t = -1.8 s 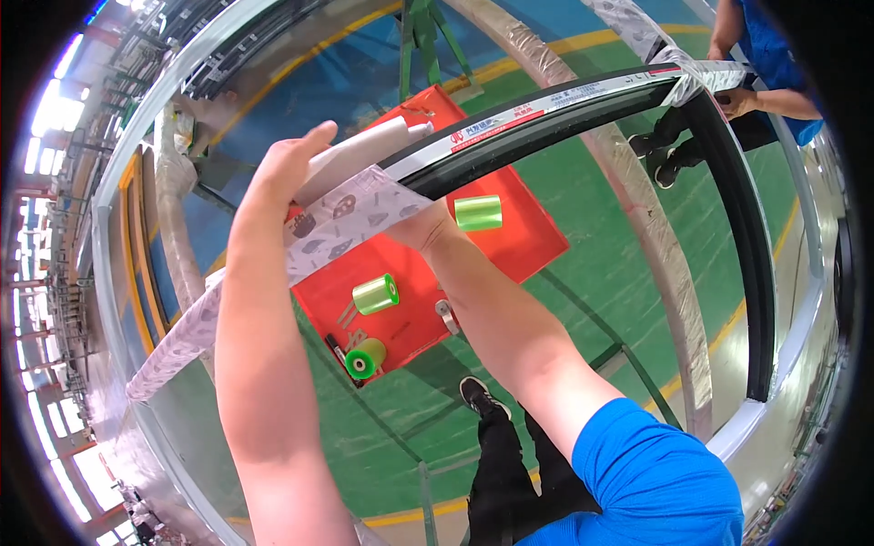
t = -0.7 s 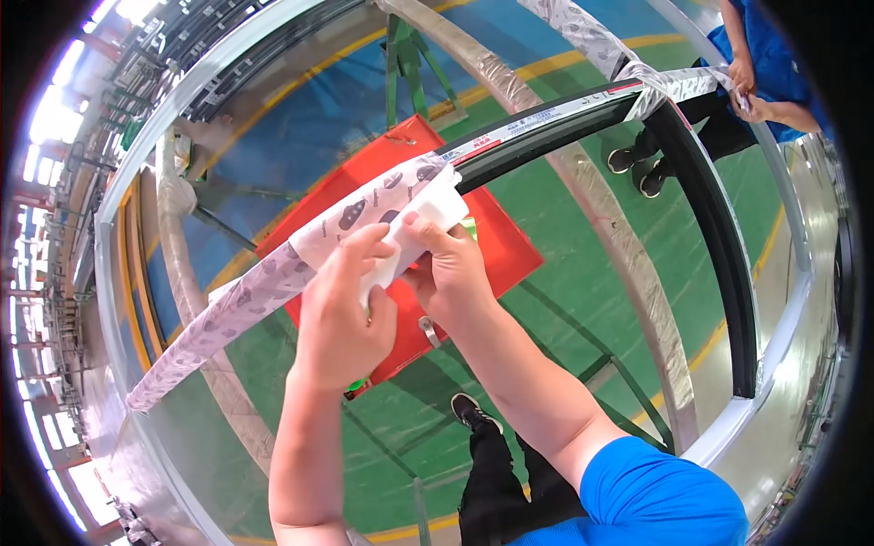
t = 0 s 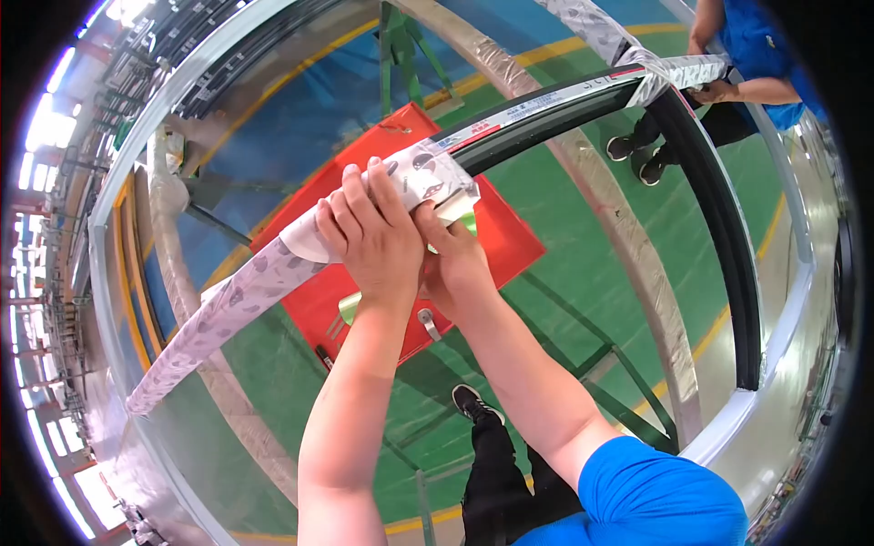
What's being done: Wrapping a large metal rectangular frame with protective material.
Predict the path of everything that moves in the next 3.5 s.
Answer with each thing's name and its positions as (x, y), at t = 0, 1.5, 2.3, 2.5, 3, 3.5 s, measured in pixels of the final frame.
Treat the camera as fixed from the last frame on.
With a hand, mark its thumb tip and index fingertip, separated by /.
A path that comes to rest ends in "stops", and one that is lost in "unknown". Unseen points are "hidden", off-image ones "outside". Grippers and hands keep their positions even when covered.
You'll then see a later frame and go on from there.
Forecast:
thin white wrap roll core: (434, 212) (436, 248) hidden hidden hidden hidden
patterned protective wrap strip: (369, 205) (396, 205) (365, 204) (371, 204) (372, 203) (320, 233)
left hand: (411, 191)/(372, 162) (380, 227)/(347, 198) (349, 139)/(339, 171) (374, 155)/(351, 193) (387, 142)/(368, 163) (451, 163)/(390, 185)
right hand: (429, 210)/(416, 206) (457, 228)/(463, 217) (442, 161)/(417, 159) (466, 139)/(427, 137) (473, 135)/(454, 129) (375, 184)/(367, 153)

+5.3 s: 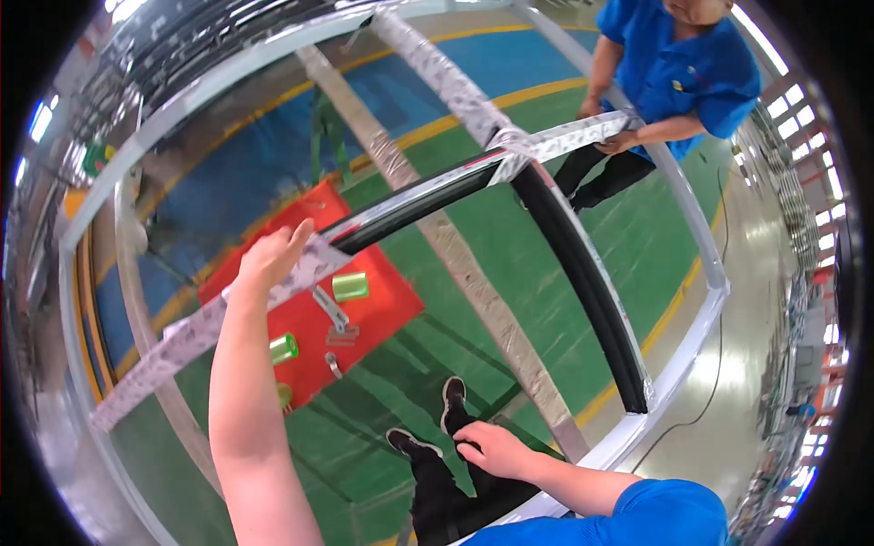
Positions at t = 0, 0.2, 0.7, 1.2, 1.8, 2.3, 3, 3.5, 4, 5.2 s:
thin white wrap roll core: hidden hidden (309, 288) (286, 295) (305, 319) (324, 326) (290, 375) (445, 513) (528, 531) outside
patterned protective wrap strip: (303, 266) (303, 279) (257, 290) (247, 296) (268, 282) (277, 285) (252, 259) (309, 293) (279, 299) (279, 299)
left hand: (312, 223)/(294, 247) (300, 214)/(286, 244) (308, 238)/(297, 236) (286, 317)/(279, 310) (274, 317)/(294, 322) (296, 320)/(302, 321) (231, 310)/(236, 316) (413, 381)/(415, 372) (402, 539)/(406, 524) outside
right hand: (463, 449)/(459, 437) (476, 448)/(473, 433) (492, 436)/(489, 418) (461, 418)/(455, 400) (326, 319)/(329, 283) (403, 363)/(408, 359) (340, 377)/(340, 384) (520, 517)/(520, 512) (575, 511)/(563, 514) outside

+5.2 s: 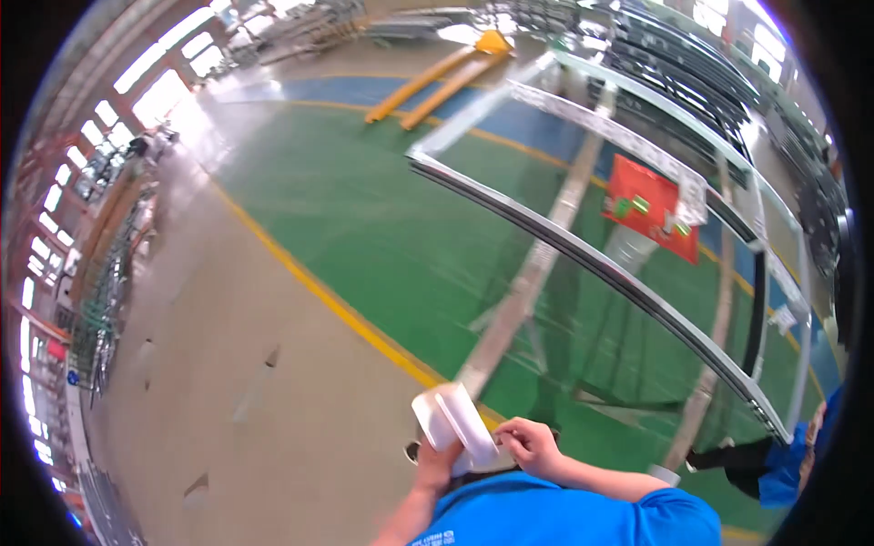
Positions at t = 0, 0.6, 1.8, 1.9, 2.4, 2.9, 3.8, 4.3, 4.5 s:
thin white wrap roll core: (455, 426) (329, 368) (336, 141) (354, 131) (384, 113) (399, 106) (477, 62) (510, 48) (524, 49)
left hand: (462, 441)/(450, 426) (322, 387)/(338, 377) (334, 157)/(346, 158) (347, 144)/(360, 147) (385, 117)/(386, 116) (405, 109)/(403, 114) (456, 81)/(452, 85) (511, 49)/(510, 51) (525, 49)/(523, 51)
right hand: (499, 442)/(496, 434) (319, 391)/(339, 360) (323, 143)/(337, 138) (342, 129)/(355, 127) (398, 93)/(407, 91) (489, 74)/(502, 75) (540, 64)/(556, 64) (566, 77)/(575, 75) (566, 87)/(573, 85)

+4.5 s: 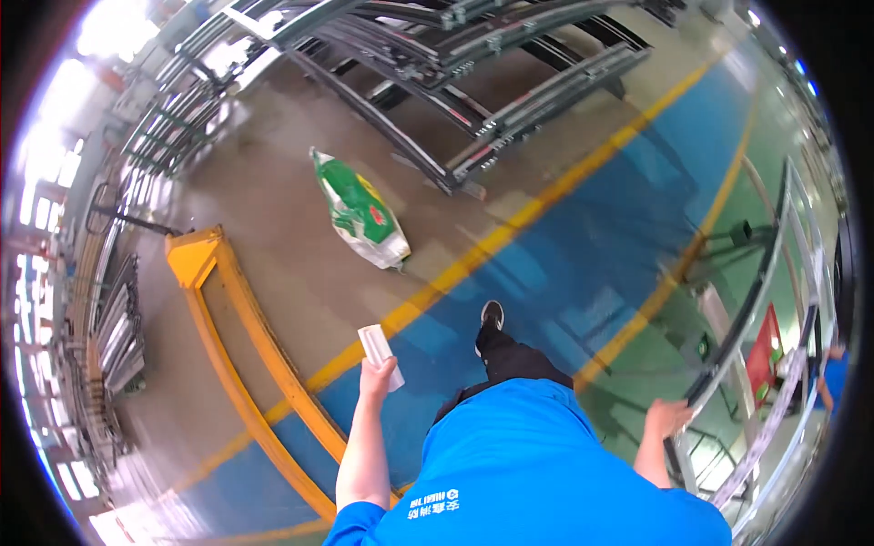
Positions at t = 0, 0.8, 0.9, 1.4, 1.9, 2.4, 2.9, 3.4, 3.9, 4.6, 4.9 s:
thin white wrap roll core: (380, 355) (384, 185) (377, 190) hidden hidden hidden hidden hidden hidden hidden hidden
patterned protective wrap roll: hidden hidden hidden hidden hidden hidden (512, 197) (647, 484) (656, 524) (597, 418) (597, 387)
left hand: (392, 359)/(386, 358) (382, 182)/(388, 186) (372, 186)/(382, 187) (360, 207)/(352, 220) (386, 259)/(385, 262) (362, 215)/(362, 214) (500, 209)/(506, 207) (633, 490)/(648, 465) (661, 504)/(664, 491) (497, 356)/(489, 345) (414, 293)/(406, 286)
right hand: (663, 403)/(687, 404) (600, 364)/(603, 357) (594, 364)/(598, 358) (579, 371)/(585, 370) (562, 408)/(566, 408) (511, 425)/(510, 426) (509, 446)/(506, 446) (624, 505)/(630, 486) (651, 532)/(652, 515) (585, 434)/(611, 417) (584, 408)/(606, 399)

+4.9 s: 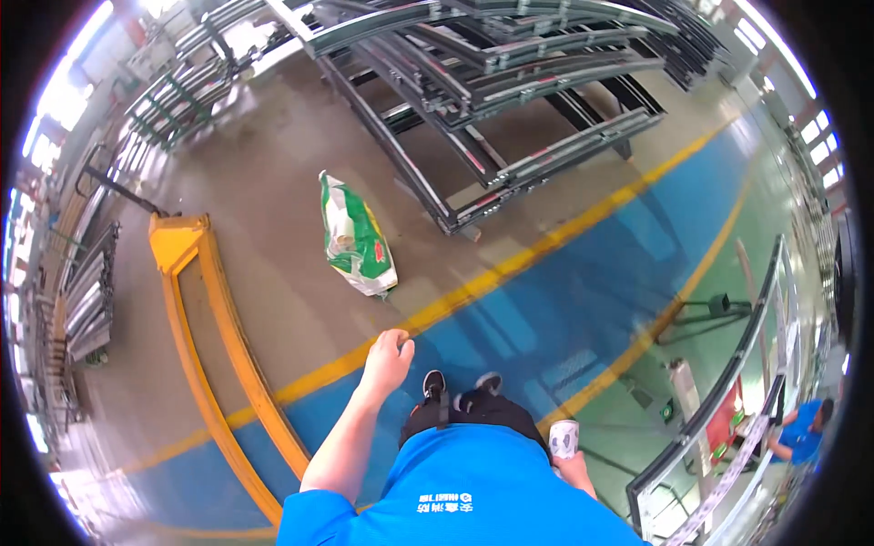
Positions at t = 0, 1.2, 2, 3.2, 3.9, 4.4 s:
patterned protective wrap roll: (564, 441) (390, 537) (364, 524) outside outside outside
thick patterned wrap roll with loose end: hidden hidden hidden (699, 523) outside outside
left hand: (411, 344)/(403, 334) (366, 297)/(373, 292) (337, 250)/(340, 243) (705, 517)/(725, 497) outside outside
right hand: (550, 459)/(571, 452) (360, 529)/outside (345, 512)/(355, 542) (417, 541)/(404, 539) outside outside

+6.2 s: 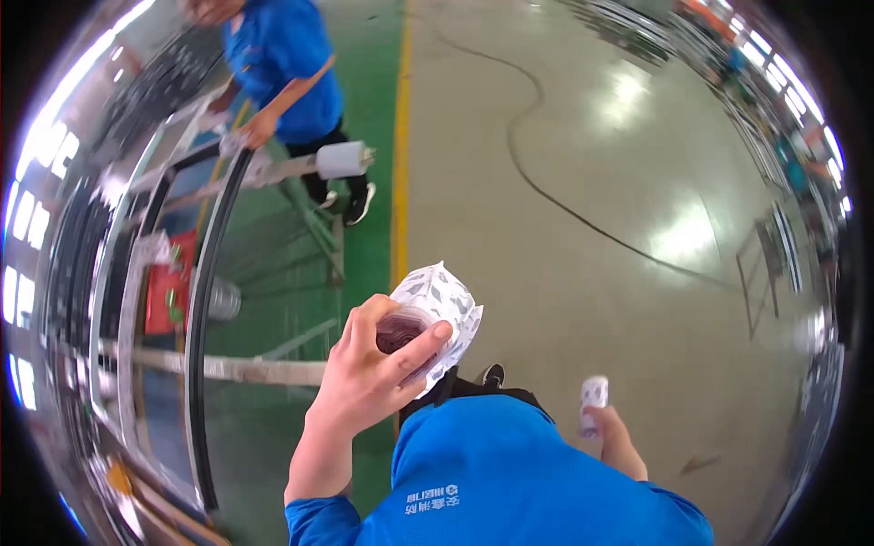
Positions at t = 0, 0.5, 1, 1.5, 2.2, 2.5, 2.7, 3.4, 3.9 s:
patterned protective wrap roll: (593, 405) (493, 225) (357, 178) (296, 191) (223, 212) (192, 182) (169, 181) (159, 205) (155, 211)
thick patterned wrap roll with loose end: (429, 325) (334, 272) (258, 229) (259, 174) (251, 121) (198, 87) stops
left hand: (420, 373)/(451, 340) (321, 277)/(300, 240) (259, 243)/(224, 237) (228, 172)/(215, 190) (206, 140)/(196, 151) (164, 206)/(165, 207) (159, 212)/(168, 212) (152, 214)/(154, 217) (136, 234)/(133, 234)
right hand: (577, 423)/(582, 422) (495, 239)/(510, 222) (364, 182)/(365, 168) (314, 193)/(305, 195) (225, 194)/(231, 190) (190, 177)/(198, 185) (171, 168)/(173, 192) (162, 192)/(160, 219) (170, 190)/(164, 219)

